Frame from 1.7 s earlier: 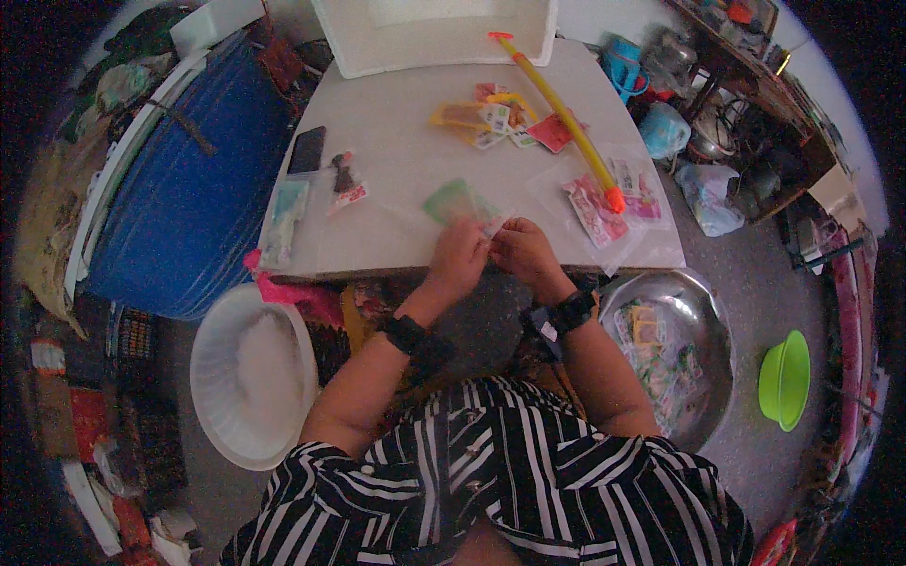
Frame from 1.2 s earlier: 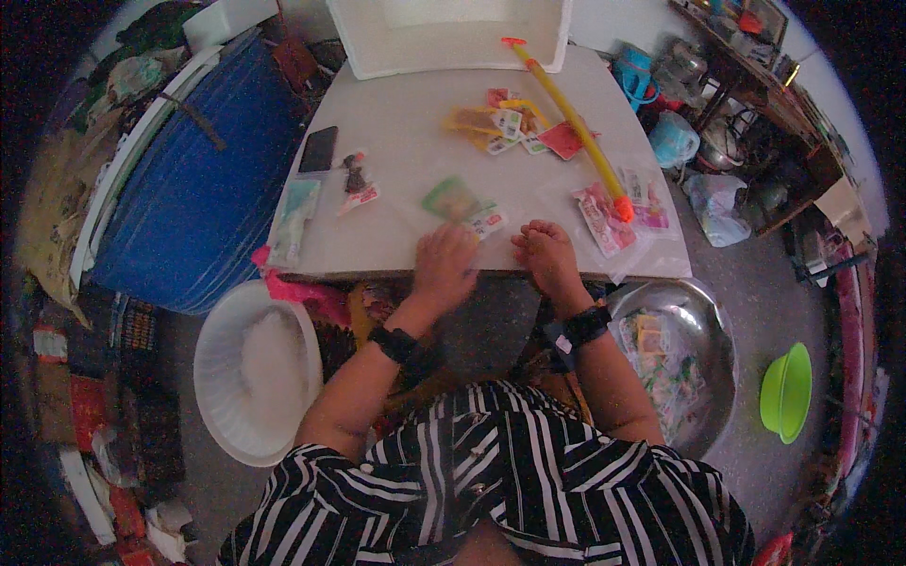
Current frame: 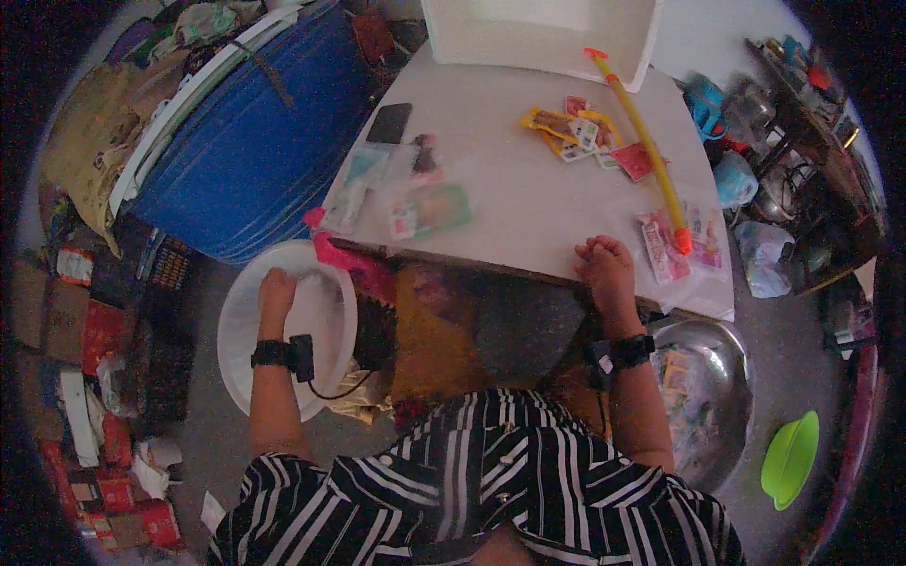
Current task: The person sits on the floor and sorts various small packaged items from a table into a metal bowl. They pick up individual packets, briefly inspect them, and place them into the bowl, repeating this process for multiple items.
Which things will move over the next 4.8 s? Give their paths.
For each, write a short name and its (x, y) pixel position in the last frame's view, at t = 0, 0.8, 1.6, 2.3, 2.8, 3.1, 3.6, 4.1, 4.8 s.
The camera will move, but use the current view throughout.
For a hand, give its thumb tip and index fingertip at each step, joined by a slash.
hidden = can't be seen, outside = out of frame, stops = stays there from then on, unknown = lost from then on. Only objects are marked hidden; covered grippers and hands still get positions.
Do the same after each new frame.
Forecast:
clear plastic bag: hidden (304, 310) (413, 254) (475, 305) (521, 229) (524, 213) (526, 200) (526, 201) (527, 208)
left hand: (292, 283)/(283, 276) (297, 340)/(294, 337) (411, 234)/(413, 219) (433, 264)/(451, 264) (458, 222)/(473, 219) (503, 212)/(495, 187) (555, 245)/(552, 237) stops
right hand: (596, 248)/(594, 241) (599, 248)/(597, 241) (540, 267)/(537, 255) (553, 274)/(545, 269) (604, 235)/(605, 232) (589, 224)/(599, 218) (576, 229)/(588, 218) stops

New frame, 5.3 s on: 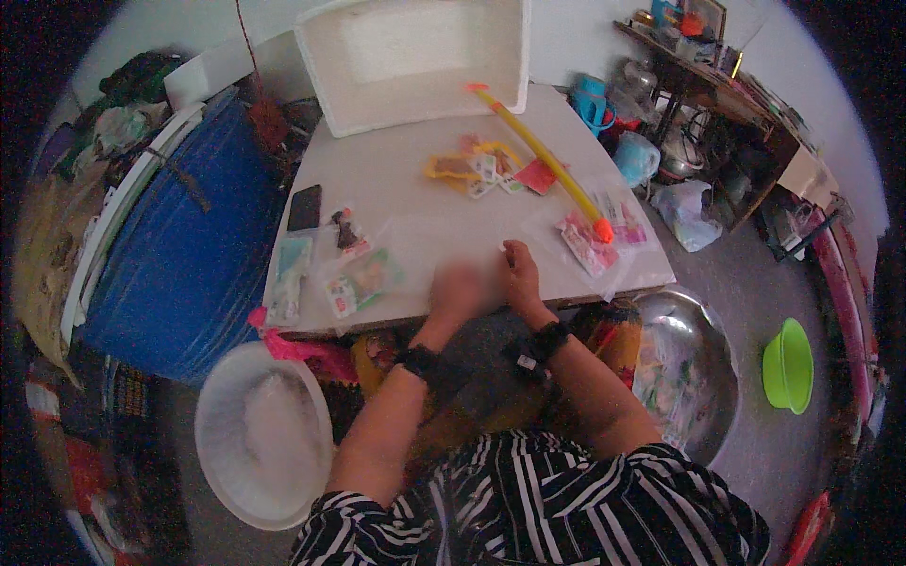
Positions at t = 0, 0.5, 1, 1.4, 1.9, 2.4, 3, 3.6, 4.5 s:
clear plastic bag: (446, 255) (437, 256) (423, 248) (413, 247) (407, 251) (412, 249) (413, 249) (419, 250) (421, 253)
yellow snack packet: (460, 168) (460, 168) (460, 168) (460, 168) (460, 168) (449, 170) (442, 208) (523, 220) (509, 278)
yellow snack packet: (463, 181) (463, 181) (463, 181) (463, 181) (463, 181) (449, 180) (441, 213) (459, 228) (459, 228)
left hand: (480, 276)/(475, 271) (477, 275)/(467, 259) (466, 269)/(459, 266) (439, 272)/(435, 274) (445, 274)/(441, 278) (451, 281)/(446, 282) (445, 271)/(439, 271) (466, 281)/(461, 277) (463, 274)/(458, 277)
right hand: (495, 260)/(503, 244) (472, 268)/(473, 267) (469, 259)/(468, 260) (475, 264)/(473, 260) (500, 164)/(508, 158) (456, 192)/(465, 174) (475, 226)/(477, 220) (547, 228)/(542, 226) (539, 273)/(531, 264)

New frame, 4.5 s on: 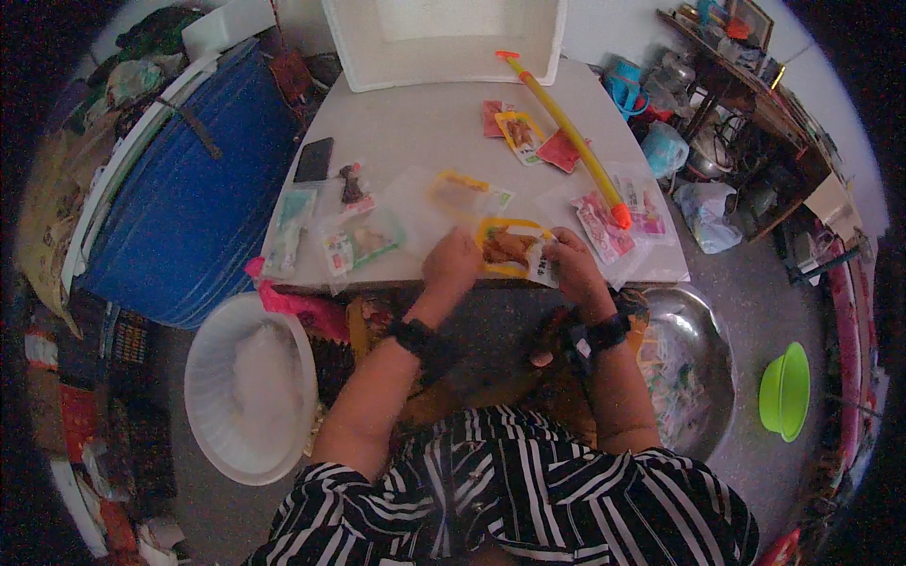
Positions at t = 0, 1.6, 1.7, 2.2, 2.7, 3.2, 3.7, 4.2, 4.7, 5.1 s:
clear plastic bag: (428, 215) (446, 212) (446, 211) (441, 213) stops
yellow snack packet: (517, 250) (443, 213) stops
yellow snack packet: (470, 191) (470, 191) (475, 192) (485, 185) (505, 207) (515, 245) (519, 250) (523, 251) (532, 251) (544, 252)
left hand: (469, 241)/(464, 243) (478, 249)/(474, 247) (477, 249)/(474, 246) (475, 250)/(472, 245) (476, 254)/(474, 245) (483, 256)/(493, 239) (484, 258)/(495, 242) (489, 252)/(494, 243) (481, 248)/(479, 242) (472, 233)/(467, 239)
right hand: (549, 250)/(541, 239) (519, 211)/(518, 206) (515, 204)/(514, 203) (516, 192)/(518, 181) (532, 233)/(534, 230) (521, 293)/(513, 285) (561, 284)/(576, 268) (551, 280)/(544, 272) (552, 271)/(554, 258) (567, 266)/(563, 248)

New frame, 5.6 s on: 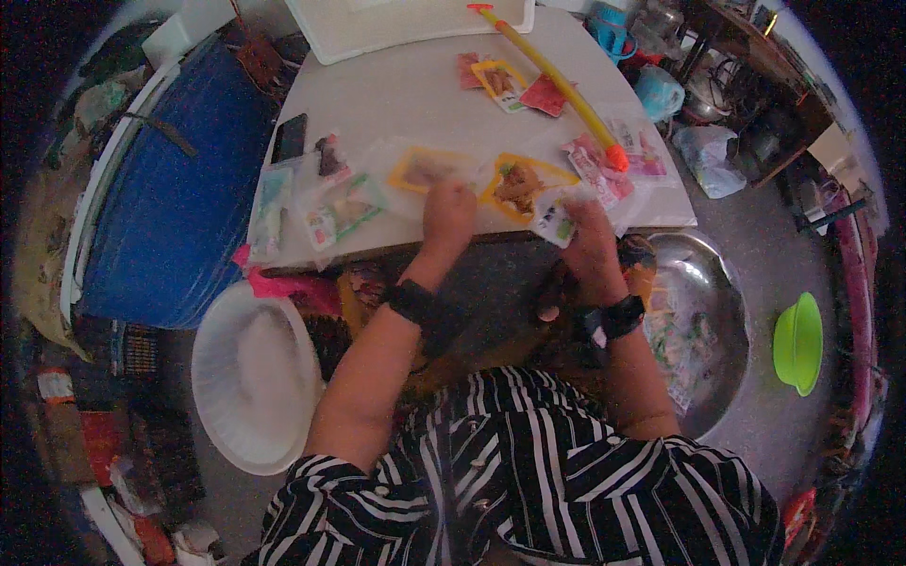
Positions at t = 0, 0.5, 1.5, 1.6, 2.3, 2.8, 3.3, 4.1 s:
clear plastic bag: (425, 173) (426, 175) (438, 185) (437, 188) (439, 205) (449, 222) (461, 248) (451, 302)
yellow snack packet: (432, 173) (434, 172) (432, 190) (431, 192) (424, 208) (429, 223) (440, 246) (424, 305)
yellow snack packet: (531, 197) (514, 199) (456, 183) (453, 183) (453, 198) (464, 214) (480, 238) (479, 297)
left hand: (467, 189)/(462, 190) (462, 184)/(457, 183) (485, 209)/(480, 207) (483, 212)/(480, 207) (467, 242)/(466, 229) (460, 292)/(460, 281) (424, 305)/(398, 269) (428, 298)/(433, 273)
right hand: (560, 210)/(550, 192) (546, 206)/(533, 192) (500, 219)/(504, 216) (488, 220)/(492, 216) (533, 198)/(530, 200) (497, 251)/(500, 231) (496, 244)/(491, 237) (561, 236)/(544, 236)

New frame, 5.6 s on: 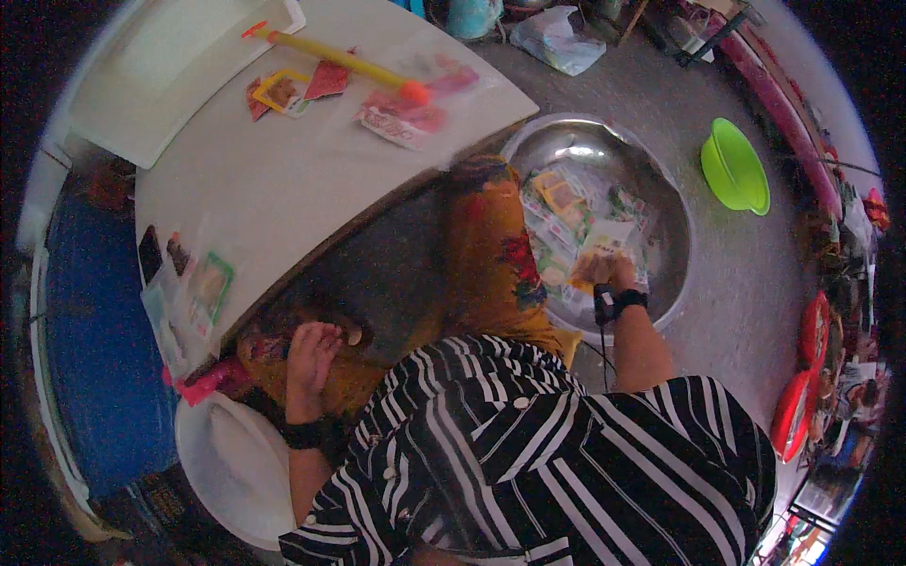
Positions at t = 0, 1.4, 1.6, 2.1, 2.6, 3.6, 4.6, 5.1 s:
clear plastic bag: hidden hidden hidden (244, 435) (249, 441) (249, 444) (248, 267) (243, 259)
left hand: (315, 330)/(319, 326) (248, 391)/(248, 387) (230, 429)/(230, 427) (265, 447)/(268, 450) (269, 471)/(264, 465) (244, 455)/(241, 453) (299, 289)/(297, 277) (282, 267)/(274, 250)
right hand: (598, 260)/(598, 257) (500, 198)/(505, 180) (503, 195)/(508, 176) (510, 203)/(516, 180) (499, 207)/(503, 185) (514, 193)/(513, 177) (315, 230)/(311, 224) (299, 218)/(301, 216)

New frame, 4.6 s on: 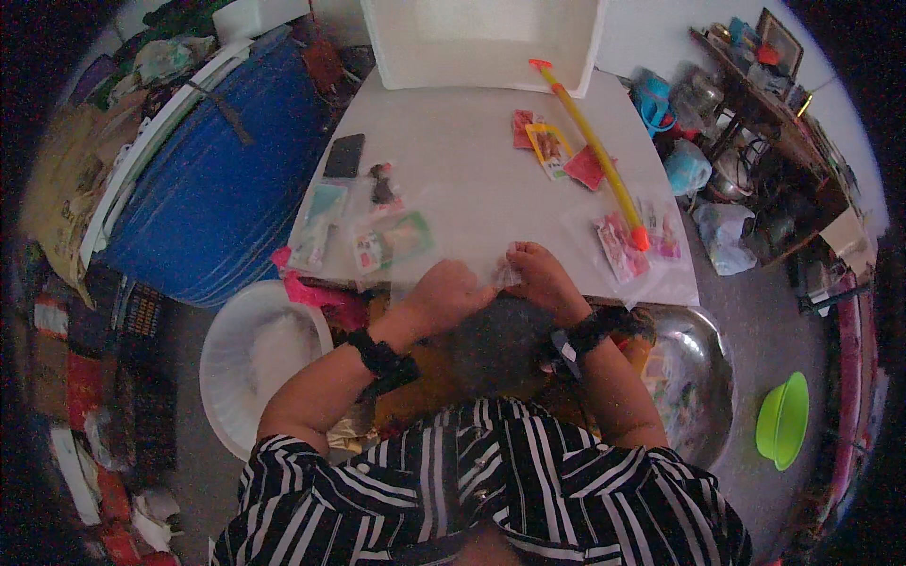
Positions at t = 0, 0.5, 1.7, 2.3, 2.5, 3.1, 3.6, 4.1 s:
clear plastic bag: (442, 248) (442, 238) (440, 234) (440, 229) (438, 228) (433, 220) stops
left hand: (477, 299)/(481, 290) (473, 273)/(477, 256) (497, 261)/(492, 254) (496, 260)/(487, 257) (483, 248)/(475, 251) stops
right hand: (508, 267)/(507, 259) (506, 250)/(508, 249) (494, 267)/(490, 260) (495, 269)/(493, 264) (500, 269)/(498, 264) (557, 181)/(559, 180) (579, 176)/(582, 177) (587, 171)/(590, 173)

